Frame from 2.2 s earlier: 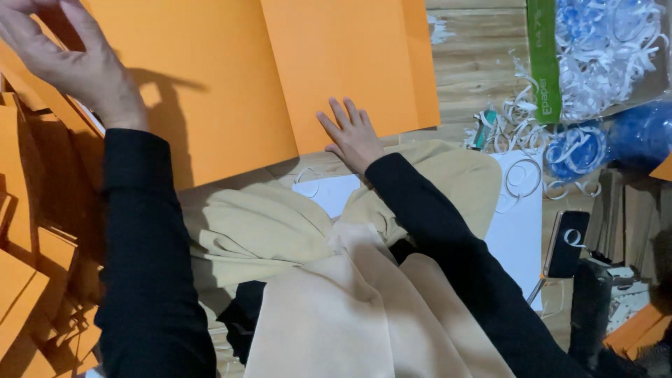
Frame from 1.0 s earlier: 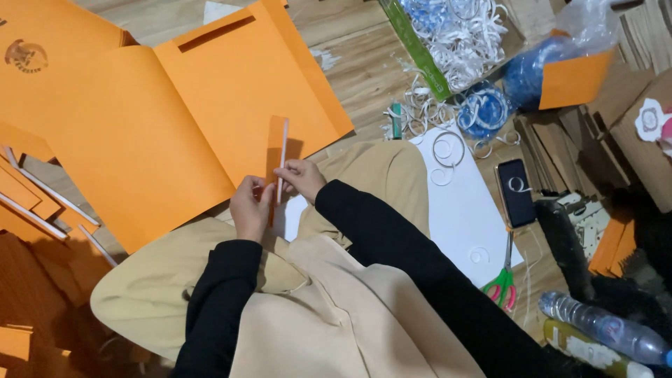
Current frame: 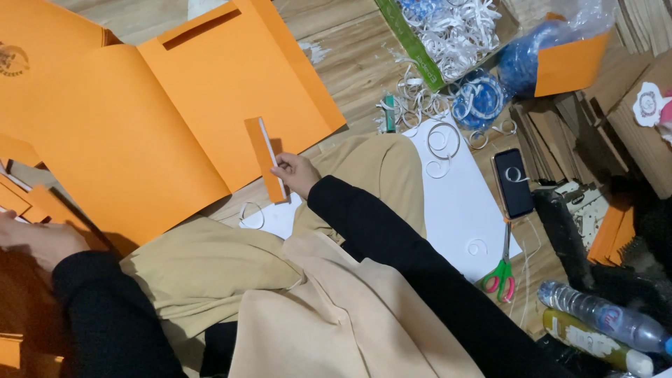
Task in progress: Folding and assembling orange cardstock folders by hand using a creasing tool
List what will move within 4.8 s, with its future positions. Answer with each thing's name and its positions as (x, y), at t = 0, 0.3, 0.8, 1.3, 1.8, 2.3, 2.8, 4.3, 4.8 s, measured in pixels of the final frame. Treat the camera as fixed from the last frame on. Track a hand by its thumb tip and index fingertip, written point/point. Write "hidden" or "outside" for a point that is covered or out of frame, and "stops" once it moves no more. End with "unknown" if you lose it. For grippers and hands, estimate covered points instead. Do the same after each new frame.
orange cardstock strip: (266, 160) (269, 153) (272, 156) (258, 154) (267, 168) (260, 174) stops
white tape backing strip: (272, 158) (278, 154) (280, 162) (264, 163) (278, 168) stops
left hand: (35, 227)/(14, 217) (128, 200)/(114, 189) (253, 186)/(239, 180) (242, 185)/(240, 187) (245, 187)/(246, 189) stops
right hand: (273, 168)/(277, 172) (268, 163)/(271, 168) (265, 171)/(267, 168) (281, 152)/(285, 140) (245, 199)/(243, 197) (242, 198)/(243, 195) (241, 201)/(246, 196) (248, 198)/(250, 196) (250, 190)/(251, 190)

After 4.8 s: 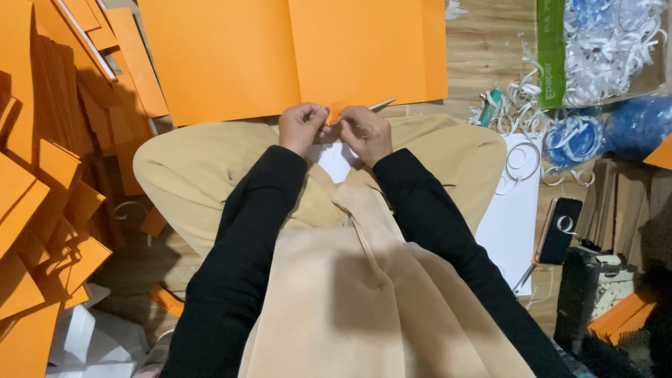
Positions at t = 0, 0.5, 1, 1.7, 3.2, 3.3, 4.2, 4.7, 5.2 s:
orange cardstock folder: (293, 49) (293, 49) (303, 30) (314, 4) (320, 7) (319, 8) (312, 12) (312, 14) (307, 19)
orange cardstock strip: (355, 104) (326, 62) (336, 68) (356, 76) (396, 89) (397, 88) (396, 89) (396, 89) (390, 91)
white tape backing strip: (371, 108) (635, 95) hidden hidden hidden hidden hidden hidden hidden
left hand: (325, 110)/(328, 113) (292, 92)/(290, 97) (334, 107)/(337, 78) (352, 85)/(360, 73) (407, 98)/(391, 95) (406, 99)/(393, 103) (406, 98)/(394, 102) (404, 99)/(391, 100) (397, 100)/(384, 99)
right hand: (341, 117)/(342, 117) (592, 100)/(603, 93) (445, 83)/(429, 72) (439, 72)/(424, 70) (431, 72)/(441, 61) (430, 72)/(441, 61) (420, 78)/(438, 62) (419, 83)/(438, 61) (411, 89)/(435, 60)

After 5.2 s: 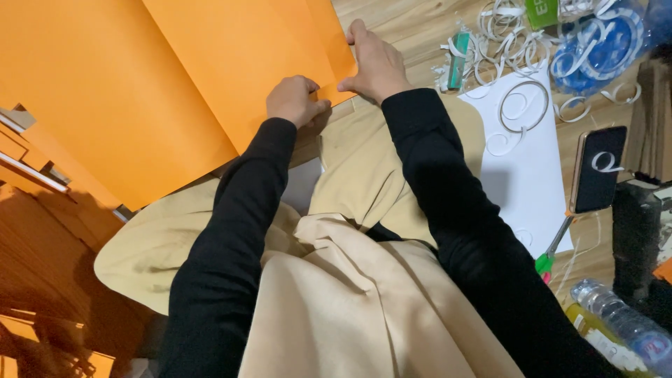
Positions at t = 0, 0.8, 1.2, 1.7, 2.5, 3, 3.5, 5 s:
orange cardstock folder: (181, 68) (177, 81) (173, 98) (161, 116) (149, 129) stops
orange cardstock strip: (315, 97) (299, 100) (298, 108) (289, 112) (291, 110) (293, 111) (288, 113) (295, 107)
left hand: (330, 101)/(316, 104) (313, 112)/(288, 111) (290, 125)/(265, 130) (287, 127)/(266, 121) (286, 124)/(270, 117) (284, 125)/(270, 117) (285, 126)/(255, 123) (296, 166)/(270, 137)
right hand: (337, 87)/(349, 44) (336, 88)/(349, 43) (336, 91)/(348, 44) (334, 91)/(347, 45) (333, 91)/(347, 46) (333, 92)/(346, 47) (331, 90)/(343, 47) (340, 133)/(327, 105)

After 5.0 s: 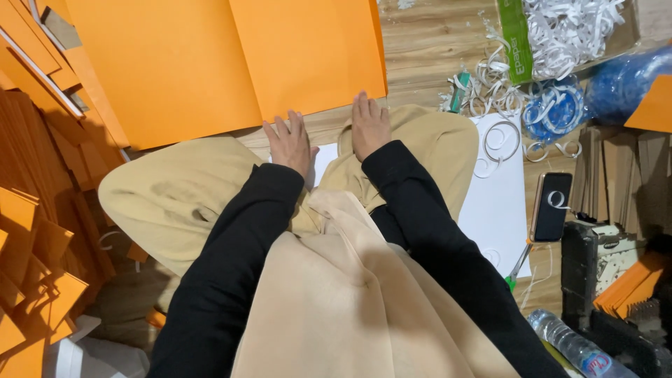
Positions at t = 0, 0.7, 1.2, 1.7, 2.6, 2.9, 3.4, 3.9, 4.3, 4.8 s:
orange cardstock folder: (245, 58) (245, 58) (245, 58) (245, 58) (245, 58) (245, 58) (245, 58) (246, 25) (258, 10) outside
small green creasing tool: (459, 92) (478, 81) (446, 59) (337, 96) (343, 94) (345, 93) (398, 81) (421, 90) (440, 97) (440, 97)
left hand: (316, 145)/(300, 116) (300, 122)/(310, 108) (304, 101)/(296, 93) (304, 102)/(296, 100) (303, 99)/(296, 98) (302, 99)/(296, 98) (300, 105)/(292, 109) (231, 121)/(223, 138) (253, 105)/(242, 106) (315, 113)/(323, 79)
right hand: (362, 124)/(357, 99) (466, 87)/(483, 66) (439, 57)/(446, 49) (345, 107)/(338, 90) (298, 131)/(291, 123) (351, 106)/(347, 93) (396, 90)/(404, 74) (429, 66)/(427, 56) (382, 75)/(370, 50) (374, 77)/(367, 68)

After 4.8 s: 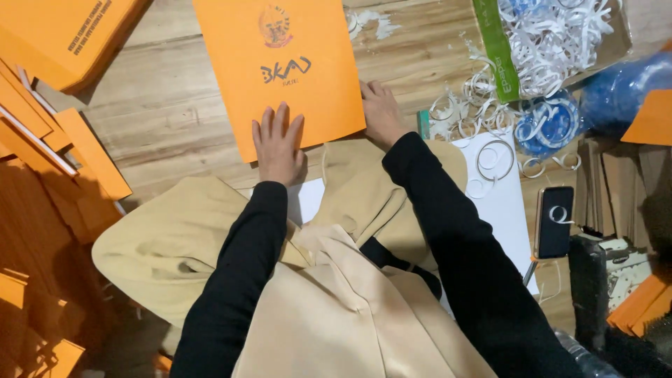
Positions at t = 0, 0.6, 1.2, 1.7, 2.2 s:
orange cardstock folder: (281, 61) (285, 55) (275, 45) (275, 44) (264, 44)
left hand: (298, 149)/(301, 118) (287, 112)/(270, 78) (345, 105)/(333, 58) (316, 114)/(316, 88) (318, 134)/(329, 106)
right hand: (353, 111)/(345, 103) (361, 83)/(357, 69) (354, 65)/(347, 62) (348, 69)/(339, 51) (322, 90)/(320, 81)

